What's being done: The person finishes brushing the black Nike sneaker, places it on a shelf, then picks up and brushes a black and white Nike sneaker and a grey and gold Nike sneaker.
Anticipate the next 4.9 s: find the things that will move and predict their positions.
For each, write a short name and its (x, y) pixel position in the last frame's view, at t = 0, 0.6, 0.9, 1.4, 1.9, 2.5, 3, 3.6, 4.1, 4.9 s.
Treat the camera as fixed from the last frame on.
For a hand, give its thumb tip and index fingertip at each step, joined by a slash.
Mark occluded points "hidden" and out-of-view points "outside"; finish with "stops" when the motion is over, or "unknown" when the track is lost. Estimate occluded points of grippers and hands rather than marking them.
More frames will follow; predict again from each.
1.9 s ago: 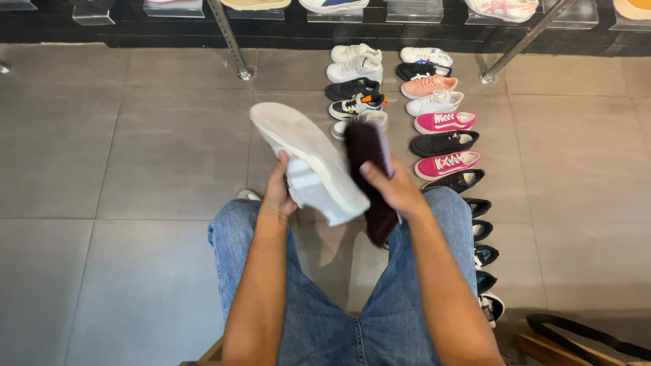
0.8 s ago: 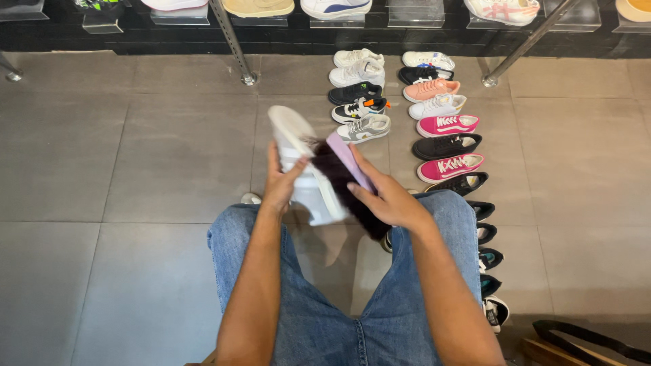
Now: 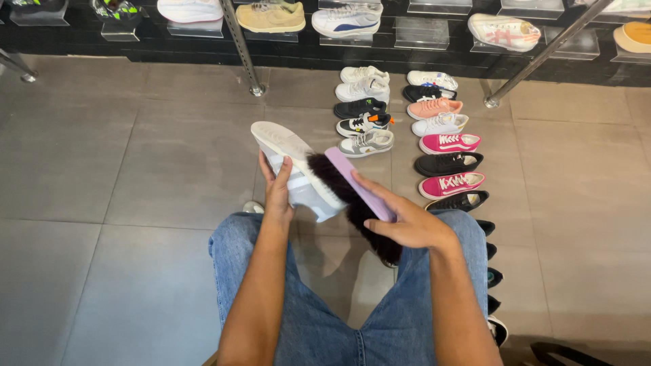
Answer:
light grey sneaker with three white stripes: (297, 171) (320, 181) (284, 168) (343, 192) (338, 195) (343, 201) (337, 195) (335, 194) (316, 169) (304, 166)
purple hand brush with dark bristles: (356, 201) (361, 179) (363, 201) (413, 142) (379, 155) (381, 151) (386, 157) (369, 146) (352, 174) (345, 177)
left hand: (297, 160)/(267, 154) (316, 178)/(296, 159) (268, 161)/(260, 149) (341, 187)/(322, 161) (343, 204)/(326, 159) (358, 220)/(347, 165) (344, 213)/(329, 161) (346, 207)/(330, 156) (329, 178)/(299, 139) (312, 174)/(276, 139)
right hand: (368, 228)/(356, 180) (368, 208)/(371, 160) (378, 226)/(364, 179) (407, 172)/(439, 139) (383, 184)/(403, 140) (386, 181)/(405, 137) (386, 176)/(404, 138) (375, 174)/(398, 131) (356, 198)/(358, 175) (351, 198)/(355, 187)

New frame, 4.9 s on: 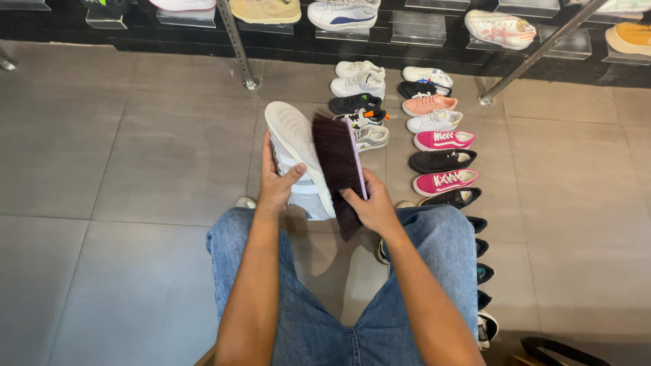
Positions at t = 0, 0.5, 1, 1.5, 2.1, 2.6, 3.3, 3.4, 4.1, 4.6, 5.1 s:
light grey sneaker with three white stripes: (299, 162) (308, 169) (306, 172) (277, 164) (340, 195) (278, 171) (278, 169) (263, 168) (281, 170) (289, 169) (292, 171)
purple hand brush with dark bristles: (341, 173) (355, 173) (366, 162) (345, 195) (388, 153) (334, 198) (335, 199) (339, 206) (336, 173) (366, 153) (373, 153)
left hand: (307, 170)/(270, 134) (298, 166)/(278, 144) (297, 148)/(309, 158) (277, 146)/(274, 152) (352, 174)/(340, 180) (272, 149)/(285, 163) (269, 146)/(285, 161) (239, 149)/(268, 156) (248, 159)/(282, 153) (249, 159)/(284, 151) (253, 153)/(293, 147)
right hand: (346, 195)/(350, 183) (356, 182)/(347, 186) (357, 185)/(359, 176) (354, 222)/(350, 196) (385, 162)/(407, 133) (338, 210)/(339, 172) (342, 213)/(342, 168) (343, 219)/(339, 176) (342, 195)/(353, 181) (359, 179)/(369, 172) (368, 178)/(376, 168)

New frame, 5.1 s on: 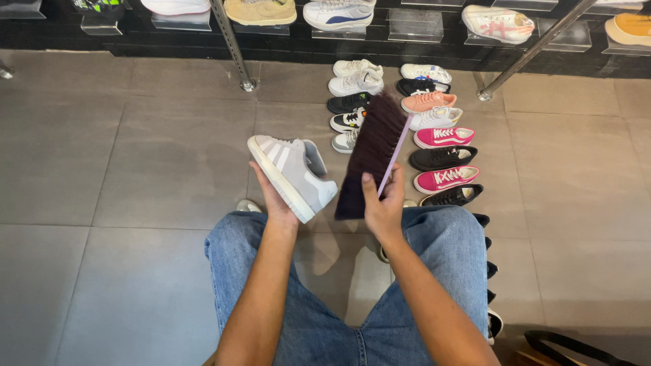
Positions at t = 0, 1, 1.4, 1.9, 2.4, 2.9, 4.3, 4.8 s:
light grey sneaker with three white stripes: (292, 176) (301, 168) (312, 170) (299, 173) (312, 175) (324, 184) (313, 156) (323, 152)
purple hand brush with dark bristles: (373, 156) (363, 162) (389, 169) (379, 187) (408, 159) (391, 193) (376, 173) (412, 163)
left hand: (252, 158)/(292, 151) (332, 199)/(302, 161) (334, 197)/(306, 157) (329, 193)/(314, 160) (338, 198)/(326, 164) (336, 197)/(334, 172) (305, 158)/(290, 150) (283, 154)/(277, 158)
right hand: (369, 181)/(377, 171) (375, 180)/(379, 160) (399, 190)/(399, 164) (400, 201)/(398, 172) (415, 189)/(419, 160) (412, 204)/(408, 174) (360, 177)/(355, 181) (395, 168)/(384, 169)

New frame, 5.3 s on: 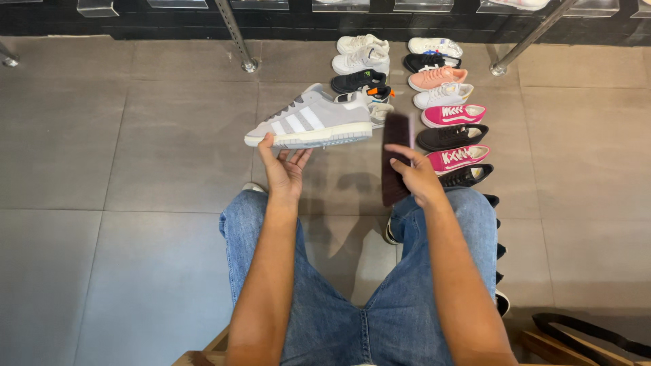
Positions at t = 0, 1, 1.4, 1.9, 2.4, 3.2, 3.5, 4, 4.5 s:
light grey sneaker with three white stripes: (310, 121) (333, 78) outside hidden hidden hidden hidden hidden hidden
purple hand brush with dark bristles: (397, 158) (402, 164) outside hidden hidden hidden hidden hidden hidden
left hand: (269, 135)/(273, 141) (274, 110)/(250, 88) outside unknown
right hand: (392, 163)/(391, 146) (439, 100)/(395, 102) outside unknown

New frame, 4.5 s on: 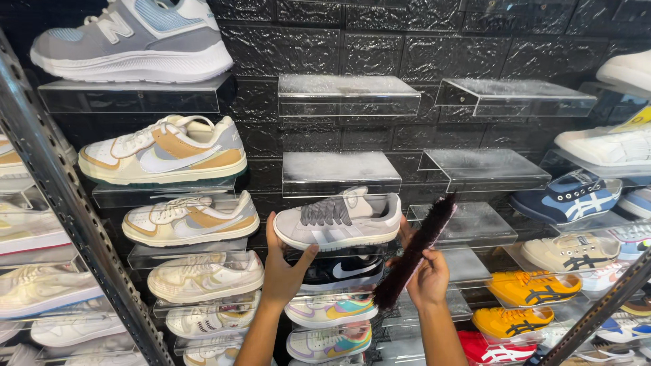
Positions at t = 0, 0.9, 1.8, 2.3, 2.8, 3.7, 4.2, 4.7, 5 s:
purple hand brush with dark bristles: (416, 251) hidden hidden hidden outside outside outside outside outside
left hand: (314, 251)/(273, 219) (272, 324)/(292, 329) outside unknown

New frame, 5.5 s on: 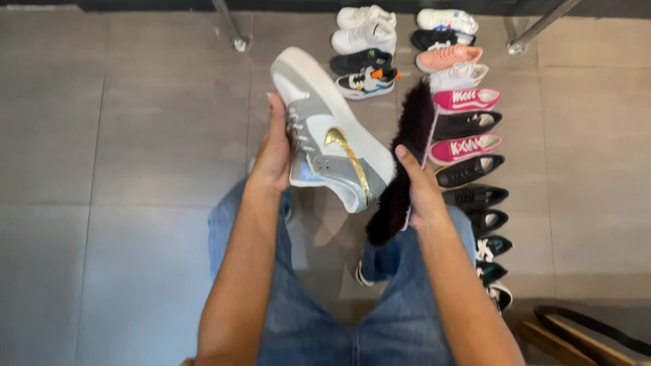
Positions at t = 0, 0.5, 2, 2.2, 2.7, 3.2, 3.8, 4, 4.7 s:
purple hand brush with dark bristles: (405, 161) (392, 184) (323, 136) (311, 203) (309, 165) (355, 148) (330, 190) (366, 152) (351, 207)
grey and white Nike sneaker with gold swoosh: (328, 132) (319, 137) (298, 161) (294, 146) (292, 154) (297, 146) (305, 142) (308, 153) (301, 144)
left hand: (273, 94)/(301, 85) (291, 149)/(309, 136) (284, 156)/(295, 154) (280, 155)/(291, 152) (282, 156)/(292, 149) (279, 157)/(292, 150) (288, 160)/(301, 155) (290, 163)/(303, 157) (281, 157)/(296, 151)
right hand: (397, 148)/(392, 154) (392, 190)/(400, 171) (333, 177)/(343, 132) (326, 236)/(328, 195) (320, 197)/(327, 152) (361, 178)/(377, 138) (347, 199)/(355, 181) (368, 166)/(378, 162) (354, 194)/(368, 204)

